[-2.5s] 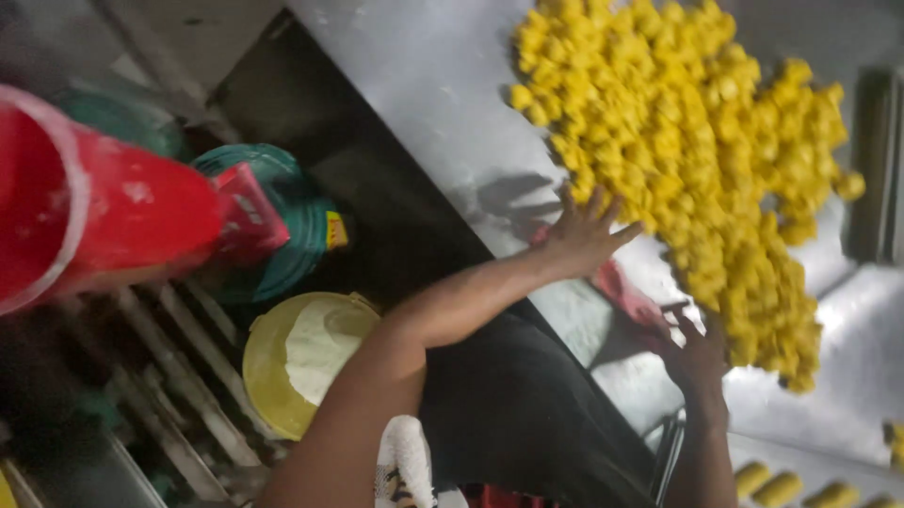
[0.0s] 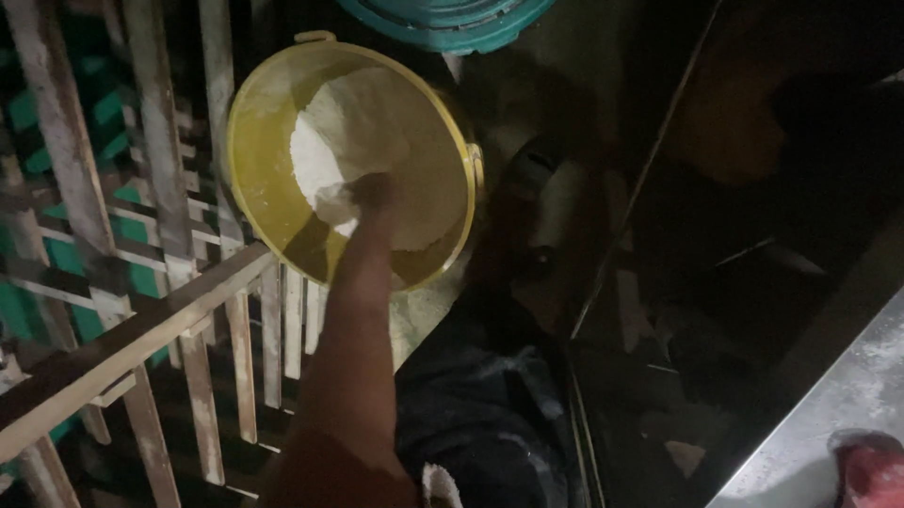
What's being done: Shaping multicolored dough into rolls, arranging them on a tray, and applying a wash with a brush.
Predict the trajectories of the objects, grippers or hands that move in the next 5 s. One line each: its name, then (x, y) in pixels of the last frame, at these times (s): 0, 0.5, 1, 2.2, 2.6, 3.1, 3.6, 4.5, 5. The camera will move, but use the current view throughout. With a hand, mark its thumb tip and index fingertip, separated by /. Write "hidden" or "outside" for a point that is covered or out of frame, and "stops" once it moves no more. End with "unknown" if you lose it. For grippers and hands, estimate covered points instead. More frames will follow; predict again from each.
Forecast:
white plastic flour scoop: (343, 202) (389, 205) (370, 187) hidden hidden hidden hidden hidden hidden
long red dough rope: (873, 473) (873, 473) (873, 473) (873, 473) (873, 473) (873, 473) (873, 473) (873, 473) outside
left hand: (364, 206)/(352, 200) (377, 210)/(368, 206) (338, 215)/(333, 214) unknown

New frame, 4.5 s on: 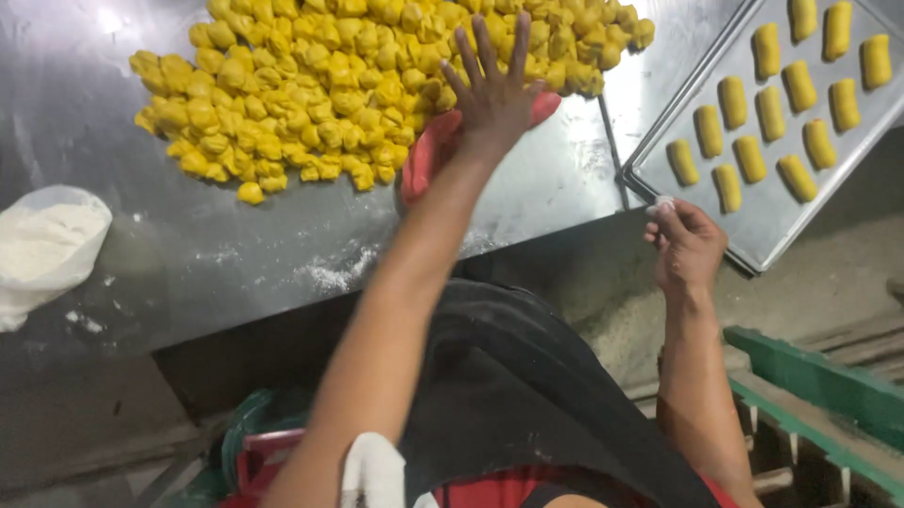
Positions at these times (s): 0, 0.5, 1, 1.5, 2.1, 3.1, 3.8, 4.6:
long red dough rope: (441, 137) (473, 129) (462, 135) (478, 171) (494, 211) (369, 241) (406, 224) (420, 229)
left hand: (541, 101)/(530, 42) (417, 190)/(394, 176) (396, 185)/(369, 168) (477, 233)/(469, 182) (463, 241)/(461, 194) (395, 306)/(380, 250) (429, 272)/(388, 223) (512, 257)/(486, 205)
right hand: (665, 207)/(664, 202) (656, 181)/(648, 172) (503, 154)/(508, 136) (487, 207)/(486, 166) (535, 224)/(520, 176) (410, 276)/(398, 237) (440, 238)/(432, 187) (510, 228)/(511, 178)

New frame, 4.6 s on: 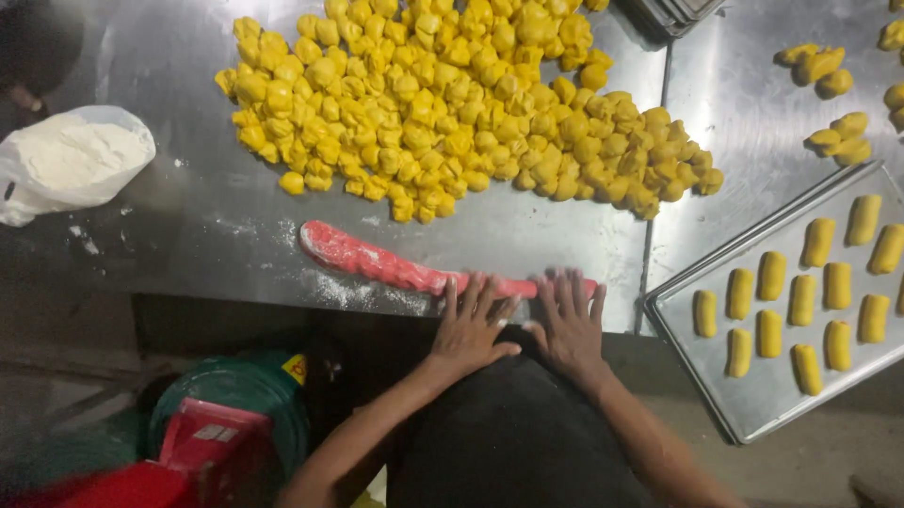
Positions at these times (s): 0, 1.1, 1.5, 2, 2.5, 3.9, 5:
long red dough rope: (441, 282) (457, 268) (428, 264) (388, 253) (393, 255) (409, 257) (397, 246)
yellow dough piece: hidden hidden hidden hidden hidden (566, 277) (424, 307)
left hand: (518, 341)/(511, 283) (468, 259)/(480, 222) (386, 287)/(370, 246) (355, 255)/(341, 211) (511, 304)/(522, 264) (541, 275)/(540, 258) (423, 313)/(418, 292)
right hand: (526, 314)/(544, 269) (549, 184)/(511, 175) (518, 296)/(525, 264) (502, 281)/(523, 244) (512, 300)/(543, 261) (577, 283)/(597, 258) (568, 247)/(567, 241)

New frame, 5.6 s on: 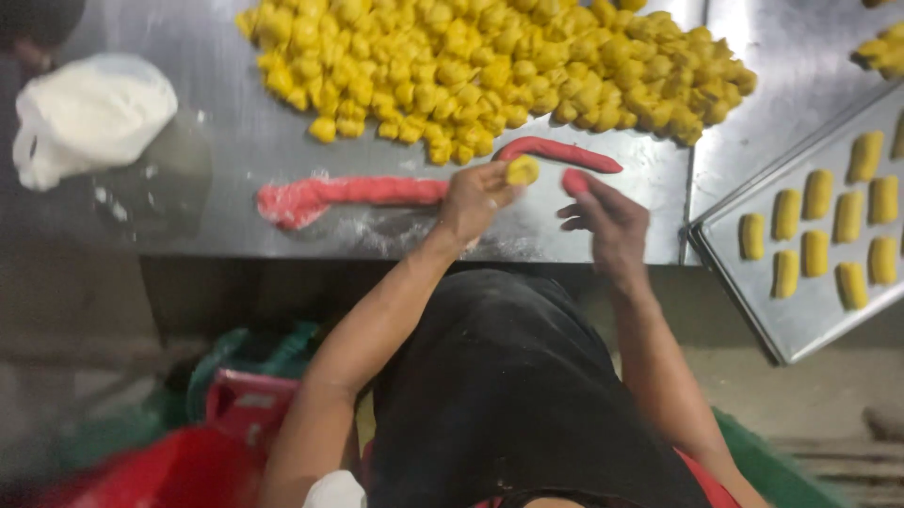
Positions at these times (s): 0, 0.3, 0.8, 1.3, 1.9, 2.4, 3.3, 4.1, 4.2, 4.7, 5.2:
yellow dough piece: (521, 171) (576, 198) (611, 200) (598, 204) hidden hidden (587, 197) (584, 192) (589, 193) (591, 196) (565, 228)
small red dough piece: (575, 182) (591, 204) (607, 207) (592, 207) hidden hidden (585, 193) (579, 204) hidden hidden hidden
left hand: (520, 187)/(522, 171) (582, 212)/(590, 198) (609, 210)/(607, 195) (589, 212)/(579, 211) (527, 220)/(528, 214) (541, 217)/(538, 214) (578, 192)/(576, 179) (574, 188)/(576, 175) (582, 200)/(583, 188) (571, 202)/(578, 188) (537, 227)/(531, 209)
right hand: (578, 194)/(577, 177) (598, 214)/(599, 186) (614, 208)/(617, 201) (600, 212)/(604, 209) (553, 174)/(585, 137) (561, 188)/(585, 148) (614, 195)/(617, 175) (600, 191)/(596, 175) (597, 197)/(594, 183) (594, 201)/(593, 191) (576, 257)/(567, 218)

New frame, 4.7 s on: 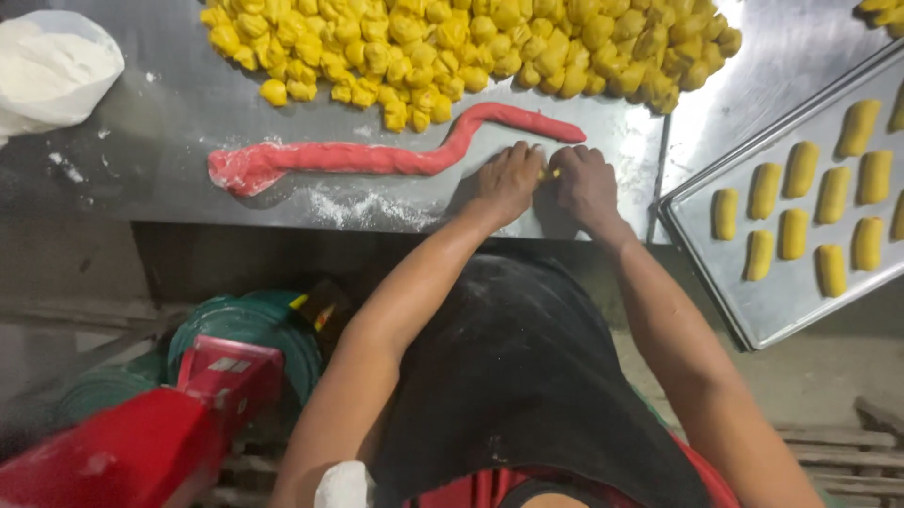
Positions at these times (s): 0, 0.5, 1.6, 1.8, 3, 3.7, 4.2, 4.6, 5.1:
yellow dough piece: (548, 174) (524, 207) (586, 205) (659, 240) (803, 315) stops
metal tray of yellow rolls: (798, 205) (798, 205) (798, 205) (798, 205) (843, 210) (796, 218) (791, 230) stops
left hand: (533, 180)/(539, 164) (491, 205)/(486, 186) (419, 197)/(415, 191) (467, 200)/(461, 195) (709, 189)/(681, 194) (695, 302)/(650, 292) (539, 109)/(515, 80) (367, 267)/(347, 250) (296, 241)/(308, 247)
right hand: (555, 179)/(555, 168) (537, 237)/(527, 197) (597, 206)/(588, 194) (674, 244)/(658, 218) (820, 329)/(790, 334) outside/(887, 308) (511, 141)/(499, 112) (433, 99)/(422, 98) (497, 123)/(479, 165)

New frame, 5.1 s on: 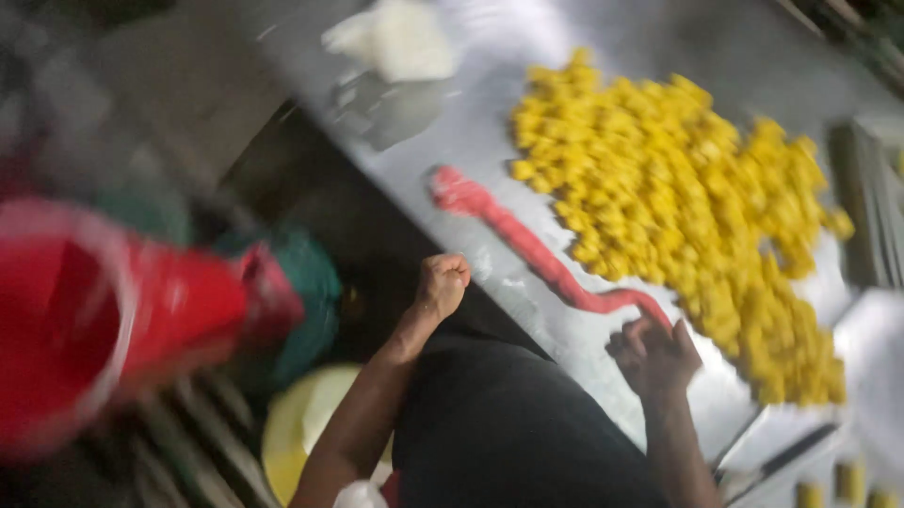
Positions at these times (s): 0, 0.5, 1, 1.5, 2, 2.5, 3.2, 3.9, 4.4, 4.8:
left hand: (459, 271)/(461, 281) (569, 332)/(552, 334) outside outside outside outside outside outside outside outside
right hand: (683, 327)/(646, 341) (574, 507)/(562, 499) outside outside outside outside outside outside outside outside

